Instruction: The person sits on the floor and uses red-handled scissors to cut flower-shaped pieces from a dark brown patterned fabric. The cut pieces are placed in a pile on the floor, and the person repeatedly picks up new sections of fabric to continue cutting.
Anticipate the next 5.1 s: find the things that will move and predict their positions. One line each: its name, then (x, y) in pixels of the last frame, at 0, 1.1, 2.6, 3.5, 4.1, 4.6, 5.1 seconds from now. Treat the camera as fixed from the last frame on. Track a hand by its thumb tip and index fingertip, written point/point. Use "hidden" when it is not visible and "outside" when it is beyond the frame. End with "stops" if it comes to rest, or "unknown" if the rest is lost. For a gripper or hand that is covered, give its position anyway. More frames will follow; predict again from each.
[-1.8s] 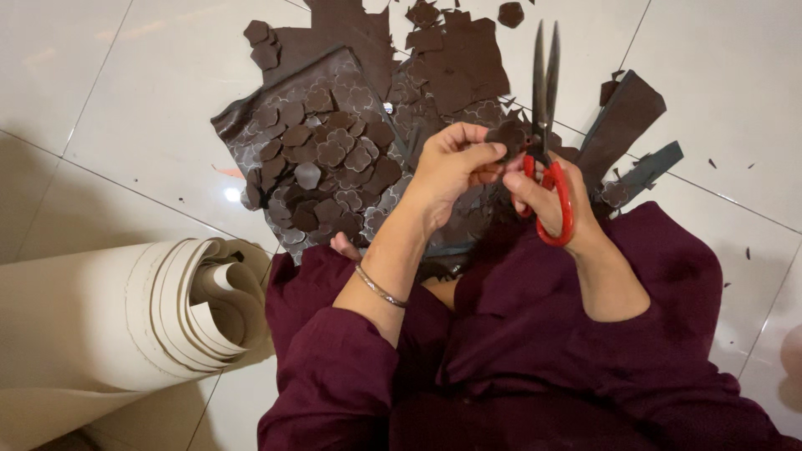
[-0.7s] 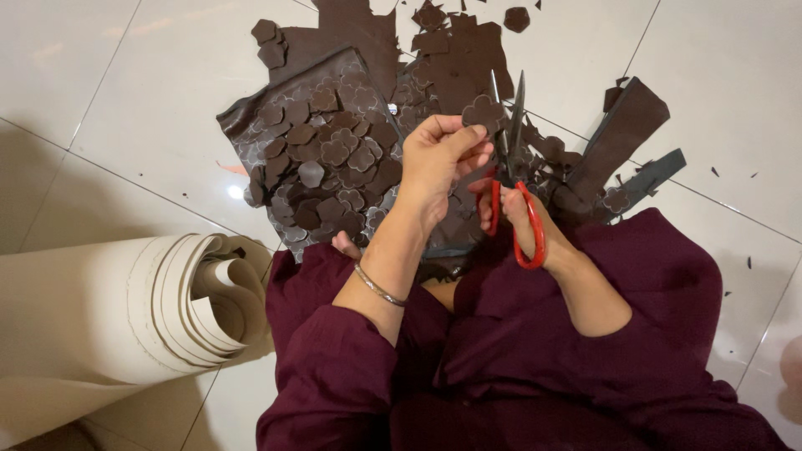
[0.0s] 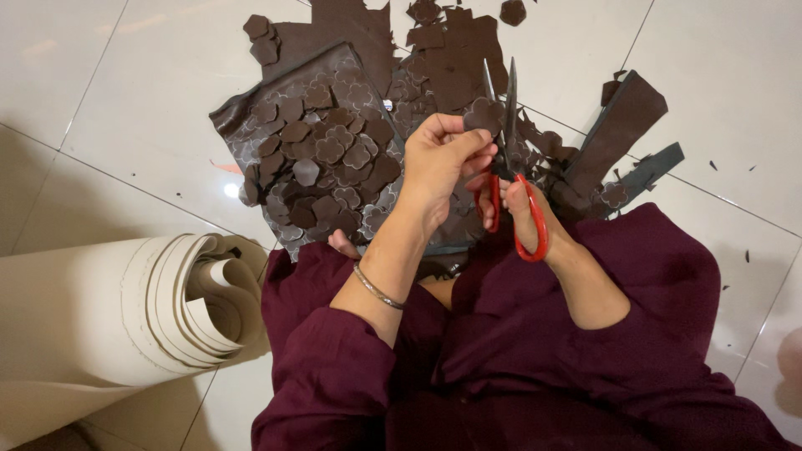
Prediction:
red-handled scissors: (509, 167) (510, 168) (508, 157) (529, 142) (527, 141) (497, 166) (496, 173)
left hand: (483, 130)/(472, 126) (481, 133)/(477, 106) (480, 134)/(475, 110) (434, 170)/(437, 150) (464, 147)/(449, 150) (463, 144)/(467, 136) (472, 139)/(470, 149)
right hand: (526, 186)/(471, 195) (525, 189)/(478, 207) (534, 176)/(492, 206) (548, 138)/(495, 174) (504, 166)/(488, 173) (508, 202)/(473, 190) (509, 212)/(469, 193)

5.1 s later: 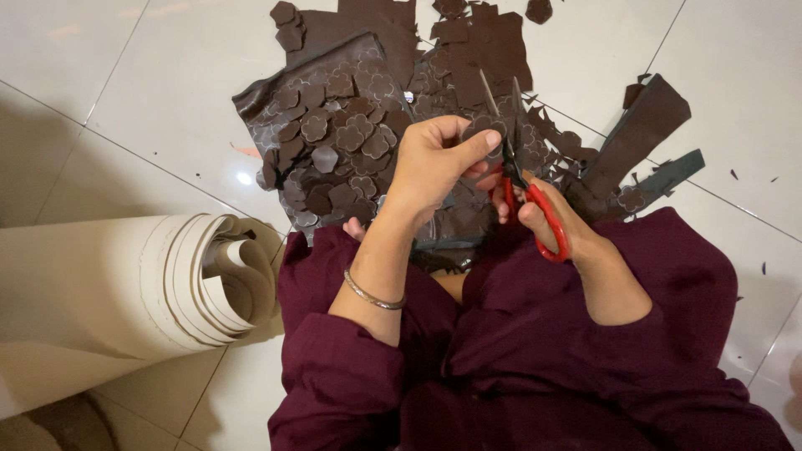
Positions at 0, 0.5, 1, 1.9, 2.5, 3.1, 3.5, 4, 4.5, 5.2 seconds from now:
red-handled scissors: (515, 169) (517, 171) (518, 172) (520, 177) (546, 152) (576, 144) (572, 145) (532, 157) (521, 166) (518, 171)
small brown fabric flower piece: (485, 137) (487, 137) (484, 141) (483, 146) (492, 133) (524, 155) (526, 155) (497, 142) (489, 137) (484, 136)
left hand: (494, 134)/(490, 143) (497, 138)/(491, 148) (493, 141)/(488, 149) (495, 144)/(486, 155) (483, 123)/(486, 132) (500, 172)/(519, 137) (518, 154)/(514, 143) (500, 136)/(504, 114) (502, 142)/(481, 91) (499, 141)/(480, 91)
right hand: (527, 208)/(485, 189) (543, 209)/(488, 198) (556, 207)/(499, 208) (574, 204)/(501, 223) (552, 175)/(506, 186) (532, 170)/(533, 184) (528, 174)/(529, 187) (540, 183)/(501, 182) (534, 193)/(494, 192) (539, 194)/(493, 202)

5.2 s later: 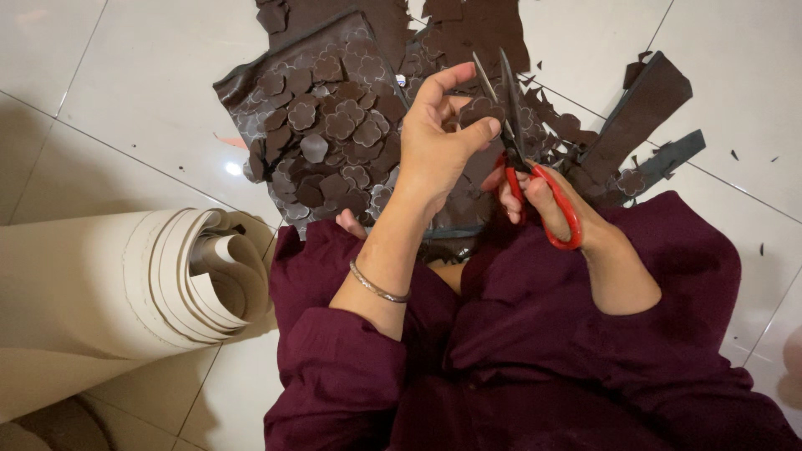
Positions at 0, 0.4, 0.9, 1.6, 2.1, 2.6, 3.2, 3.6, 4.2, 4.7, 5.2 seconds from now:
red-handled scissors: (516, 154) (518, 150) (521, 141) (526, 155) (501, 164) (514, 181) (513, 178) (662, 161) (709, 171) (709, 161) (603, 131)
small brown fabric flower piece: (480, 118) (480, 116) (480, 111) (485, 116) (469, 123) (478, 136) (487, 138) (374, 71) hidden hidden hidden
brown fabric sheet with flower outlines: hidden hidden hidden hidden hidden hidden hidden hidden hidden (460, 151) (523, 93)
left hand: (496, 123)/(475, 69) (492, 120)/(473, 87) (492, 116)/(490, 107) (496, 123)/(489, 128) (476, 132)/(472, 131) (482, 143)/(476, 145) (494, 144)/(487, 149) (376, 68)/(376, 70) (410, 111)/(379, 67) (477, 158)/(468, 123) (472, 91)/(471, 84)
right hand: (538, 178)/(489, 188) (546, 175)/(503, 199) (535, 174)/(503, 171) (529, 183)/(506, 182) (493, 191)/(490, 196) (517, 205)/(499, 218) (512, 192)/(504, 216) (692, 154)/(607, 178) (730, 161)/(689, 171) (719, 156)/(682, 168) (584, 136)/(565, 155)

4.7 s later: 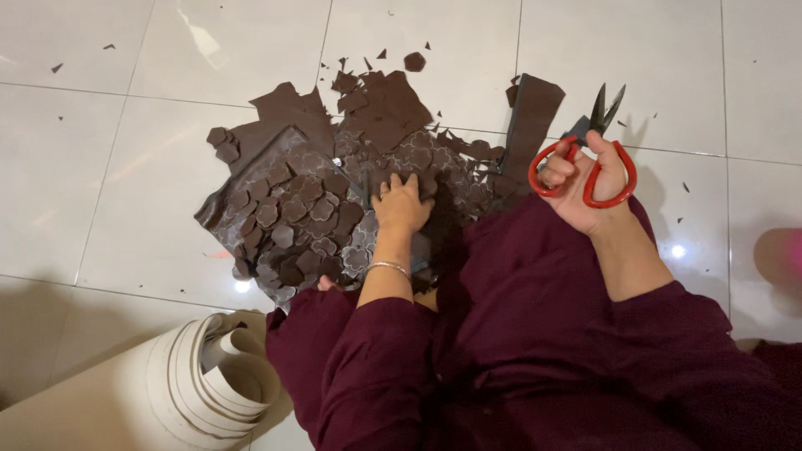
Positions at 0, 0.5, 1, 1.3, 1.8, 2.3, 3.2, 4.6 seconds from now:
red-handled scissors: (586, 138) (502, 146) (503, 101) (479, 128) (486, 129) (516, 108) (433, 183) (440, 183)
brown fabric sheet with flower outlines: (411, 200) (429, 141) (451, 165) (457, 200) (415, 140) (442, 153) (392, 109) (398, 114)
left hand: (427, 201)/(409, 177) (390, 154)/(389, 149) (398, 155)/(392, 134) (437, 203)/(426, 188) (414, 156)/(410, 148) (402, 160)/(409, 161) (392, 149)/(386, 130) (404, 155)/(364, 103)
right hand: (591, 132)/(570, 151) (489, 155)/(484, 173) (472, 146)/(474, 143) (459, 164)/(459, 153) (455, 169)/(444, 156) (480, 152)/(494, 156) (452, 207)/(422, 208) (470, 195)/(443, 216)

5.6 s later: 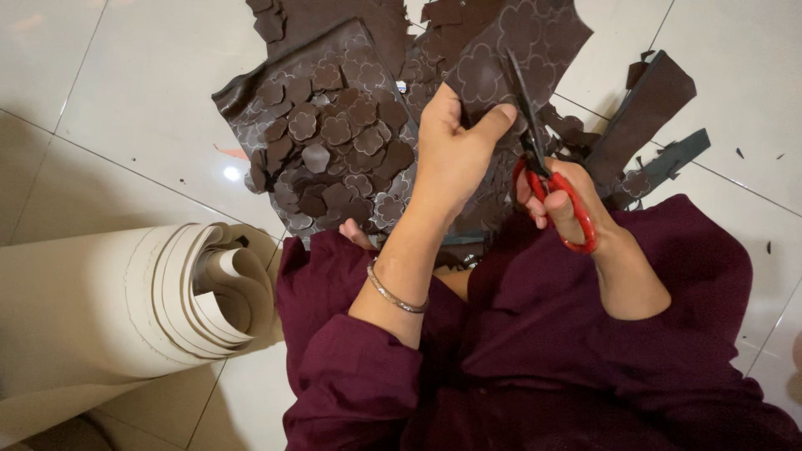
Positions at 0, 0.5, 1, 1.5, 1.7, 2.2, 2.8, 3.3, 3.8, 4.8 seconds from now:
red-handled scissors: (536, 158) (533, 161) (534, 162) (536, 163) (537, 163) (539, 163) (542, 164) (543, 164) (542, 160) (576, 125)
brown fabric sheet with flower outlines: (520, 55) (542, 59) (544, 61) (550, 62) (553, 68) (556, 71) (566, 79) (574, 91) (563, 87) hidden
left hand: (510, 107)/(503, 74) (515, 112)/(492, 31) (516, 115)/(493, 28) (516, 127)/(491, 24) (522, 128)/(500, 17) (519, 131)/(497, 26) (522, 137)/(500, 18) (518, 145)/(496, 23) (509, 145)/(484, 19) (498, 103)/(489, 87)
right hand: (565, 202)/(530, 201) (571, 207)/(518, 207) (571, 209)/(525, 211) (579, 210)/(520, 212) (580, 209)/(520, 210) (585, 207)/(524, 212) (583, 199)/(528, 213) (596, 197)/(526, 213) (596, 188)/(535, 215) (581, 145)/(530, 135)

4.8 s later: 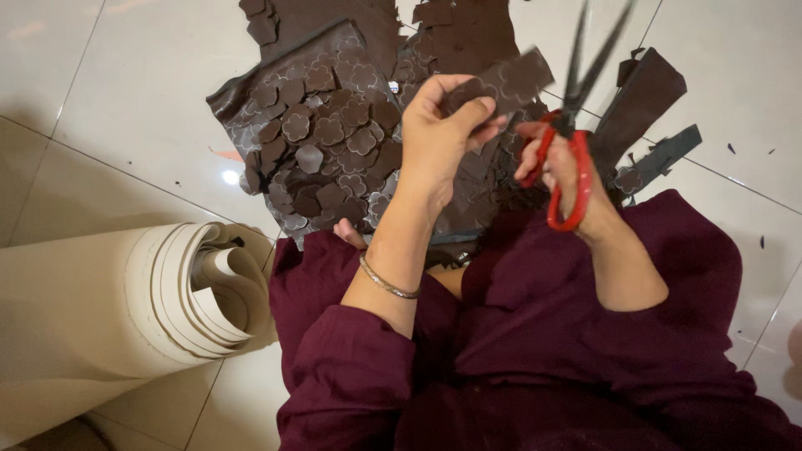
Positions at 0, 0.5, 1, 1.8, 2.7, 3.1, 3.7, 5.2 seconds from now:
red-handled scissors: (565, 123) (519, 148) (521, 147) (524, 144) (526, 144) (525, 147) stops
narrow brown fabric strip with flower outlines: (496, 89) (504, 86) (507, 86) (502, 86) (490, 86) (478, 86) (462, 74) (492, 99)
left hand: (487, 101)/(479, 86) (498, 100)/(486, 89) (504, 104)/(490, 88) (500, 101)/(489, 80) (493, 99)/(484, 72) (481, 99)/(473, 73) (468, 87)/(461, 66) (503, 105)/(499, 94)
right hand: (570, 142)/(521, 133) (533, 197)/(484, 169) (548, 193)/(489, 172) (554, 188)/(509, 184) (555, 178)/(518, 189) (554, 176)/(522, 195) (555, 177)/(519, 195) (542, 183)/(490, 176)

